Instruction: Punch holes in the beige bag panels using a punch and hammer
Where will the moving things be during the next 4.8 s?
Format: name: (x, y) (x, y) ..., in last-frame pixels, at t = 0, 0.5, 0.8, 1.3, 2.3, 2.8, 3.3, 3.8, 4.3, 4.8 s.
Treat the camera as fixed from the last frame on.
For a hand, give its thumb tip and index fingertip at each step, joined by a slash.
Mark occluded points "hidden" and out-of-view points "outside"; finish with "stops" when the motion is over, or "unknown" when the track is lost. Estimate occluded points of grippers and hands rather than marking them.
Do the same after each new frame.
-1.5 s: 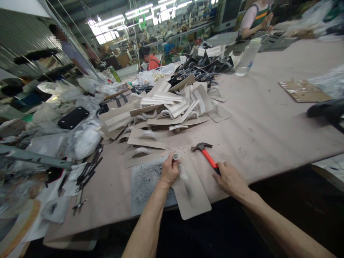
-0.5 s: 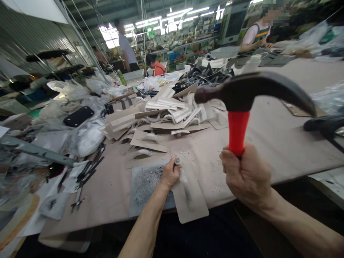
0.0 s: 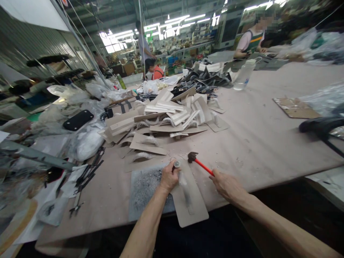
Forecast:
red and black claw hammer: (212, 173) (217, 175) (217, 175) (217, 175) (217, 175) (218, 179) (206, 173) (208, 175) (201, 176) (212, 171)
metal hole punch: (175, 166) (168, 160) (159, 154) (172, 162) (172, 164) (174, 165) stops
beige bag panel with handle: (188, 195) (187, 193) (187, 188) (185, 194) stops
left hand: (178, 168)/(180, 165) (175, 160)/(173, 160) (165, 155)/(161, 153) (175, 162)/(174, 160) (175, 166)/(175, 164) (177, 168)/(178, 165) stops
right hand: (212, 176)/(213, 177) (185, 188)/(182, 186) (185, 177)/(185, 172) (179, 182)/(179, 178) (182, 180)/(182, 178) (212, 180)/(213, 180) (204, 174)/(209, 179) (207, 181)/(212, 185) (201, 178)/(205, 183) (204, 175)/(201, 166)

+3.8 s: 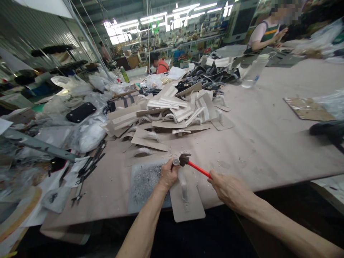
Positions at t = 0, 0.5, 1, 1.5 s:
red and black claw hammer: (209, 176) (202, 176) (213, 171) (215, 174)
right hand: (208, 181)/(212, 185) (202, 178)/(206, 183) (205, 175)/(202, 166) unknown

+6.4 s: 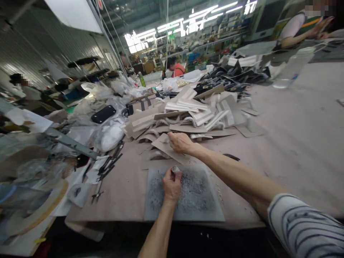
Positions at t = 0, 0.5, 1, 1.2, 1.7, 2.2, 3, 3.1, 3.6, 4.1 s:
red and black claw hammer: (236, 163) (236, 163) (236, 163) (236, 163) (236, 163) (236, 163) (247, 192) (248, 192) (243, 186) (240, 193)
metal hole punch: (175, 171) (174, 170) (190, 167) (191, 165) (192, 166) (192, 166) (195, 168) stops
beige bag panel with handle: (170, 147) (203, 200) (205, 204) (206, 203) (207, 203) (210, 205) stops
left hand: (181, 172)/(178, 170) (179, 172)/(176, 170) (195, 169)/(193, 166) (196, 168)/(195, 165) (196, 168)/(195, 165) (196, 169)/(196, 166) (198, 172)/(199, 168) stops
right hand: (172, 142)/(171, 138) (204, 193)/(202, 178) (197, 194)/(199, 195) (198, 193)/(200, 196) (199, 194)/(199, 195) (202, 191)/(203, 194) (248, 195)/(245, 188) (245, 195)/(243, 195) (238, 190)/(244, 194) (241, 192)/(245, 198)

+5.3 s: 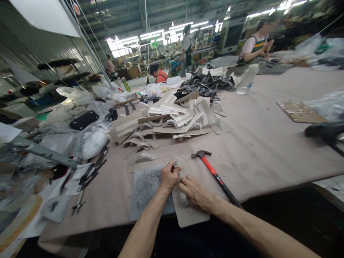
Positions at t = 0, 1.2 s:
metal hole punch: (175, 166) (168, 160)
beige bag panel with handle: (188, 196) (189, 189)
left hand: (179, 168)/(179, 165) (174, 162)/(172, 160)
right hand: (187, 192)/(182, 192) (187, 177)/(190, 164)

